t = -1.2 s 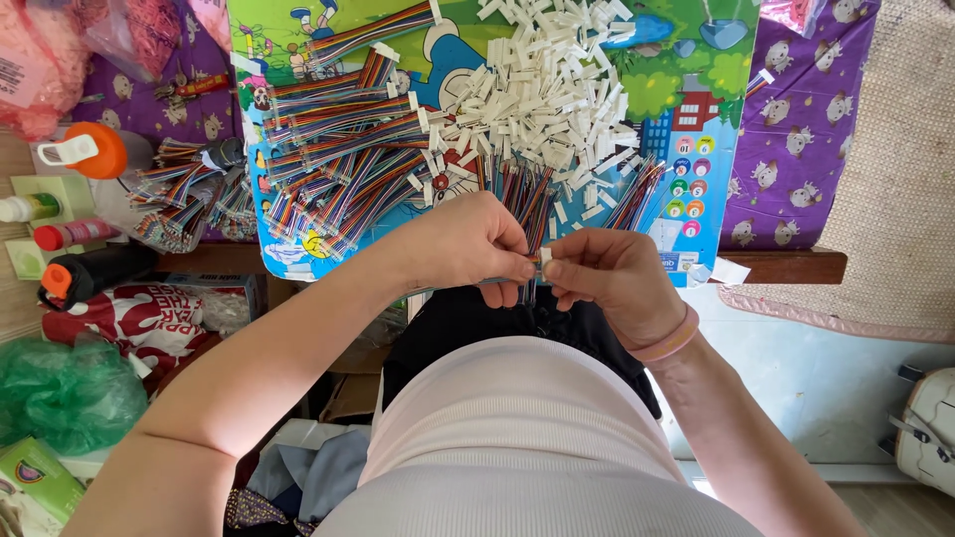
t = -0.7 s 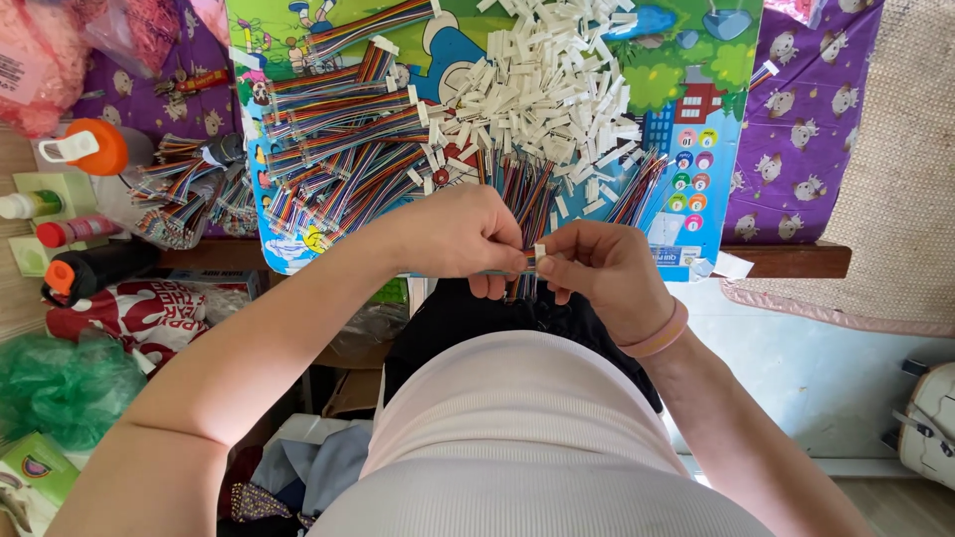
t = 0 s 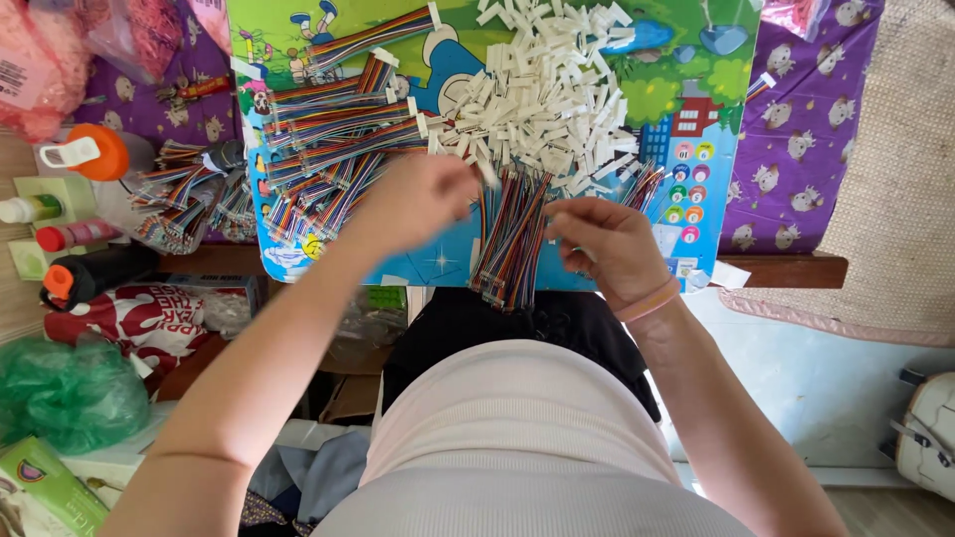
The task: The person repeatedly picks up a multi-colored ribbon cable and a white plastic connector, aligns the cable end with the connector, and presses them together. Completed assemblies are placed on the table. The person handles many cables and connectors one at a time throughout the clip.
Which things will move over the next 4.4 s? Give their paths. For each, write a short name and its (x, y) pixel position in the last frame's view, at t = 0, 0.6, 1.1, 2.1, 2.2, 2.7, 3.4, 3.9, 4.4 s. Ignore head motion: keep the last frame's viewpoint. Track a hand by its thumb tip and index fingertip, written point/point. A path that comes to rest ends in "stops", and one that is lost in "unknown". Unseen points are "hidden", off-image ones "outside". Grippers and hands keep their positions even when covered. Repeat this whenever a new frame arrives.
multi-colored ribbon cable with white connector: (448, 194) (377, 174) stops
multi-colored ribbon cable: hidden (529, 238) (536, 212) (525, 242) (531, 245) (525, 254) stops
left hand: (475, 188)/(469, 214) (526, 240)/(500, 240) (540, 233)/(542, 230) (569, 198)/(563, 219) (577, 213)/(571, 236) (562, 227)/(568, 238) (560, 221)/(565, 231) (566, 220)/(569, 233) (569, 230)/(566, 241)
right hand: (553, 220)/(549, 211) (536, 261)/(530, 254) (532, 256)/(518, 254) (587, 199)/(563, 214) (584, 192)/(571, 204) (554, 207)/(558, 205) (580, 216)/(571, 208) (579, 214)/(570, 207) (580, 202)/(571, 204)

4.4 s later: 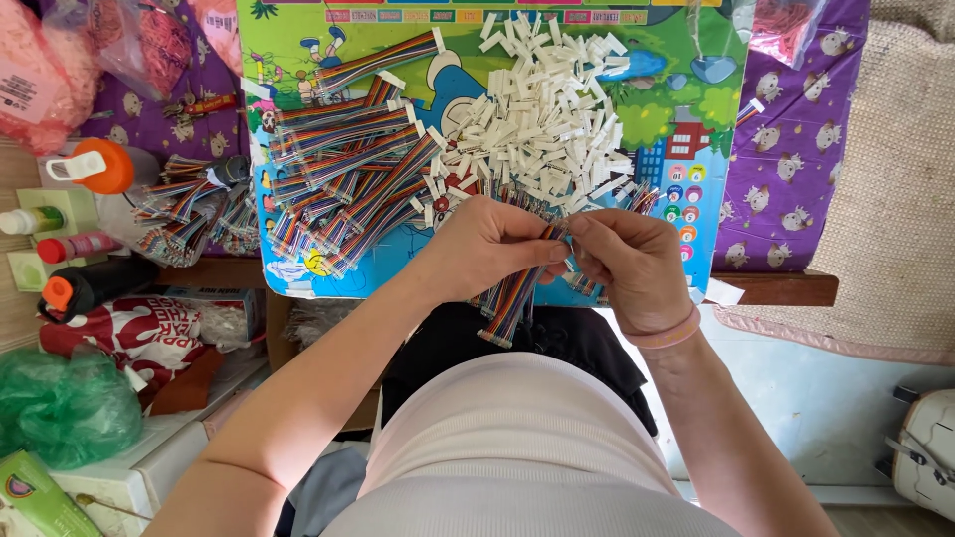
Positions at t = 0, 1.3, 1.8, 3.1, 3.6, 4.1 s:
multi-colored ribbon cable: (524, 280) (524, 281) (521, 283) (523, 290) (524, 267) (504, 284)
left hand: (566, 253)/(563, 264) (568, 257)/(571, 261) (564, 260)/(565, 268) (562, 270)/(566, 273) (569, 241)/(571, 247) (548, 240)/(559, 245)
right hand: (576, 226)/(567, 229) (578, 242)/(568, 234) (579, 228)/(568, 232) (552, 216)/(540, 242) (575, 204)/(563, 213) (574, 216)/(564, 220)

